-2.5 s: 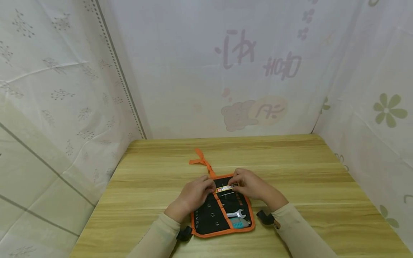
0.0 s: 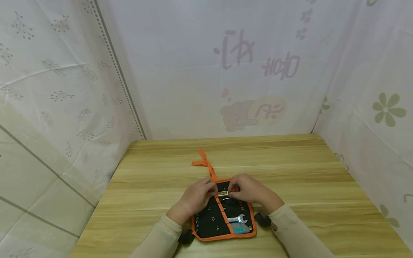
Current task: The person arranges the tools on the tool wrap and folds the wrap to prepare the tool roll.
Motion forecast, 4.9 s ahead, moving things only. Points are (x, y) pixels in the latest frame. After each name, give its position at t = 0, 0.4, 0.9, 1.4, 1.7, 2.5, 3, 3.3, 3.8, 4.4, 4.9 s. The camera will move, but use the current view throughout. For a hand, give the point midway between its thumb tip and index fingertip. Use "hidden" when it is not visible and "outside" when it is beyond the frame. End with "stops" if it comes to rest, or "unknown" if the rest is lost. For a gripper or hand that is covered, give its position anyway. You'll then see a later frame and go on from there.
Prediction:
black tool wrap with orange trim and ties: (223, 211) (223, 211) (223, 213) (223, 213) (223, 213) (223, 213) (223, 213) (223, 213) (223, 213) (223, 210) (222, 202)
left hand: (211, 195) (211, 196) (212, 196) (212, 197) (212, 197) (212, 195) (207, 196) (204, 201) (202, 211) (203, 208) (203, 202)
right hand: (224, 196) (222, 197) (219, 198) (220, 199) (220, 199) (220, 197) (225, 196) (229, 198) (236, 207) (237, 211) (235, 204)

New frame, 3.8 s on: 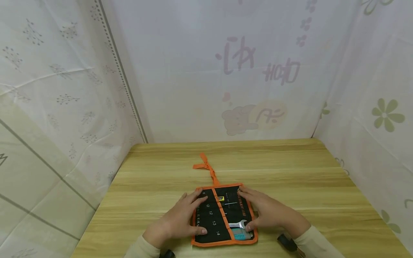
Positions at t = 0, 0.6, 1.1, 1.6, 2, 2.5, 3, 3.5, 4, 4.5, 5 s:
black tool wrap with orange trim and ties: (223, 216) (224, 213) (223, 205) (222, 197) (222, 195) (222, 194) (222, 194) (222, 190) stops
small yellow utility knife: (221, 199) (222, 196) (222, 189) (221, 182) stops
left hand: (202, 214) (204, 211) (204, 205) (203, 197) (204, 195) (204, 200) (202, 212) (201, 206) (200, 199) (202, 196) (202, 201)
right hand: (236, 211) (237, 214) (236, 207) (234, 199) (234, 197) (233, 203) (236, 214) (235, 207) (234, 196) (233, 195) (233, 201)

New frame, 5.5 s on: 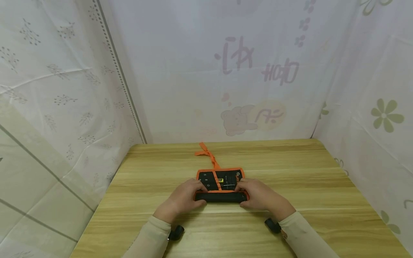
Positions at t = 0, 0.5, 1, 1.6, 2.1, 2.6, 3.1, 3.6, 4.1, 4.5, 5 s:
left hand: (201, 199) (201, 196) stops
right hand: (232, 201) (232, 199) (233, 195) (233, 195) (233, 193) (232, 195) (233, 196) (233, 195) (234, 193) (234, 192) (236, 189)

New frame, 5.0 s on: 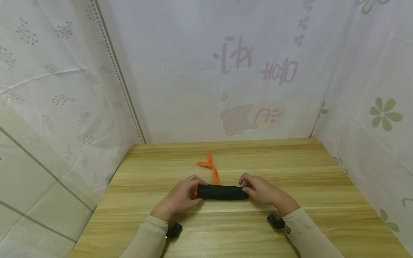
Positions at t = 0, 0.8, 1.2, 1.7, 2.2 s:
right hand: (236, 189) (235, 194) stops

